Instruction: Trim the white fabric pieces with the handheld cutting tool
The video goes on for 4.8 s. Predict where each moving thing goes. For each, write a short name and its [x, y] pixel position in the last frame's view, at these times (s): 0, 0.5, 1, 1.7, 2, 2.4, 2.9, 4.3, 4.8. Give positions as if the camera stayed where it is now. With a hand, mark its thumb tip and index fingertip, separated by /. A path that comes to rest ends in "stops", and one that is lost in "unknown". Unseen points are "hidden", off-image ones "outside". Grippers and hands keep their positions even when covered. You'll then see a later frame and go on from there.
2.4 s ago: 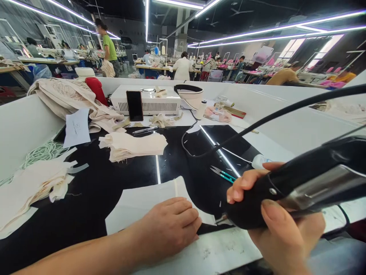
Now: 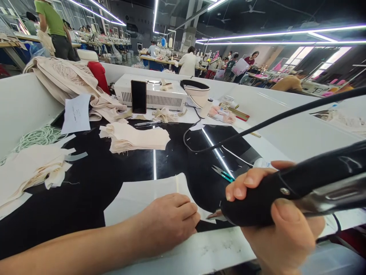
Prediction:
black handheld electric cutter: [303, 187] [309, 184] [271, 151] [250, 142] [241, 139] [238, 142] [237, 150] [253, 160] [250, 172]
white fabric piece with seam: [146, 197] [145, 195] [180, 189] [159, 208] [155, 207] [155, 207] [154, 209] [164, 207] [151, 208]
left hand: [198, 224]/[194, 219] [197, 222]/[196, 216] [170, 193]/[173, 199] [178, 201]/[184, 191] [173, 203]/[179, 191] [175, 206]/[181, 191] [179, 206]/[190, 185] [151, 195]/[164, 207] [166, 188]/[170, 189]
right hand: [271, 191]/[272, 166] [270, 191]/[274, 168] [236, 152]/[246, 155] [226, 150]/[232, 152] [217, 150]/[223, 150] [213, 151]/[220, 153] [213, 159]/[219, 156] [221, 163]/[229, 165] [211, 180]/[220, 163]

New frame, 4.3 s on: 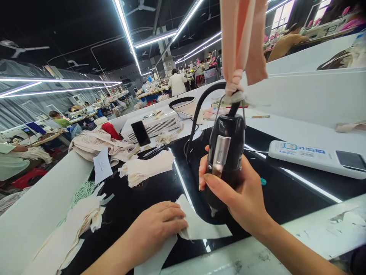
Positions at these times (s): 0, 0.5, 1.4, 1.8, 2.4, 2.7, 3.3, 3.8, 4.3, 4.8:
black handheld electric cutter: [225, 159] [237, 170] [234, 141] [229, 138] [238, 140] [239, 142] [250, 145] [249, 148] [273, 159] [264, 164]
white fabric piece with seam: [188, 228] [179, 233] [187, 237] [188, 236] [190, 238] [191, 238] [188, 239] [195, 243] [186, 238] [172, 213]
left hand: [172, 219]/[188, 227] [187, 208]/[192, 208] [187, 215]/[194, 208] [188, 214]/[195, 208] [188, 216]/[196, 212] [188, 216]/[196, 213] [193, 219]/[198, 215] [196, 225]/[202, 226] [187, 220]/[196, 220] [202, 233]/[206, 229]
right hand: [199, 171]/[211, 170] [197, 189]/[204, 170] [181, 158]/[193, 145] [177, 159]/[187, 144] [181, 161]/[190, 145] [181, 166]/[192, 148] [188, 169]/[198, 150] [187, 173]/[198, 155] [205, 177]/[216, 156] [204, 185]/[223, 177]

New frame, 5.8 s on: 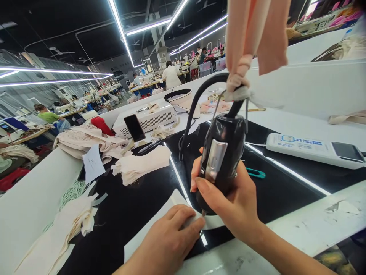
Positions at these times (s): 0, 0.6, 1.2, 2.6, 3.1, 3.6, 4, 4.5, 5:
black handheld electric cutter: [221, 159] [214, 156] [215, 155] [179, 142] stops
white fabric piece with seam: [166, 209] [163, 210] [163, 209] [150, 159] [147, 165] stops
white fabric piece with seam: [63, 226] [63, 226] [63, 226] [63, 226] [63, 226] [44, 252] outside [103, 270] [141, 220]
left hand: [197, 230]/[206, 224] [194, 229]/[207, 220] [194, 230]/[204, 222] [136, 153]/[134, 152] [102, 179]/[99, 180] [81, 202]/[75, 209] [66, 206]/[74, 196] [143, 206]/[149, 191] [152, 195]/[160, 183]
right hand: [193, 175]/[209, 174] [187, 171]/[201, 161] [188, 167]/[203, 165] [159, 145]/[163, 141] [161, 164]/[158, 160] [156, 209]/[153, 216] [141, 221]/[138, 220] [122, 274]/[150, 255] [162, 215]/[172, 220]

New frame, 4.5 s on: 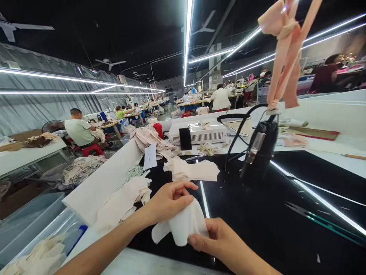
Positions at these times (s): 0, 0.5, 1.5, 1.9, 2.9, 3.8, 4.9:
black handheld electric cutter: [260, 149] [260, 149] [260, 149] [260, 149] [310, 186] [307, 192] [307, 197]
white fabric piece with seam: [184, 222] [201, 209] [209, 219] [209, 211] [203, 214] [201, 212] [200, 212]
left hand: [198, 200]/[198, 192] [203, 197]/[209, 191] [221, 248]/[222, 235] [228, 252]/[229, 234] [246, 259]/[236, 248] [241, 239]/[240, 247] [234, 240]/[242, 248]
right hand: [183, 238]/[195, 246] [207, 220]/[216, 230] [231, 209]/[218, 210] [269, 200]/[277, 195] [251, 190]/[276, 179] [259, 197]/[276, 170] [259, 196]/[277, 172]

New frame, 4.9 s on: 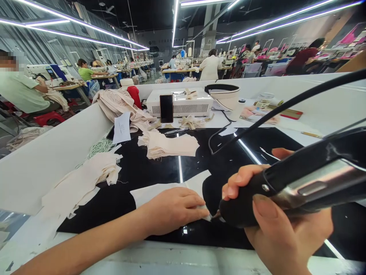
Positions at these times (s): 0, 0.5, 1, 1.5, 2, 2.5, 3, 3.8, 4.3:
black handheld electric cutter: [300, 182] [304, 181] [306, 176] [298, 173] [291, 175] [315, 177] [282, 157] [275, 157] [280, 163]
white fabric piece with seam: [173, 189] [173, 191] [172, 190] [173, 190] [173, 190] [182, 204] [180, 224] stops
left hand: [202, 212]/[208, 216] [202, 213]/[205, 214] [200, 214]/[204, 214] [202, 215]/[205, 215] [198, 213]/[207, 213] [190, 227]/[204, 239] [215, 213]/[220, 209] [215, 212]/[217, 204] [210, 211]/[217, 203]
right hand: [251, 187]/[276, 152] [252, 189]/[277, 153] [253, 182]/[280, 151] [246, 179]/[273, 148] [241, 180]/[261, 169] [243, 183]/[279, 172] [251, 159]/[272, 157] [246, 157]/[268, 152] [252, 163]/[271, 157]

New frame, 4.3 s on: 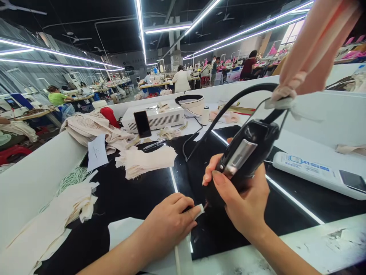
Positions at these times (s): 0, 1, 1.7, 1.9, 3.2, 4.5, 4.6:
black handheld electric cutter: [241, 159] [244, 153] [241, 154] [235, 155] [242, 164] [263, 173] [263, 177]
white fabric piece with seam: [166, 244] [174, 253] [175, 256] [176, 256] [174, 258] [159, 222] [158, 220]
left hand: [196, 220]/[201, 210] [191, 226]/[195, 222] [191, 224]/[196, 222] [191, 225]/[196, 222] [190, 225]/[196, 222] [167, 240]/[185, 234] [169, 236]/[186, 230]
right hand: [208, 168]/[222, 158] [211, 166]/[226, 142] [207, 164]/[228, 139] [204, 168]/[223, 142] [209, 177]/[227, 148] [211, 187]/[239, 174] [211, 188]/[239, 177]

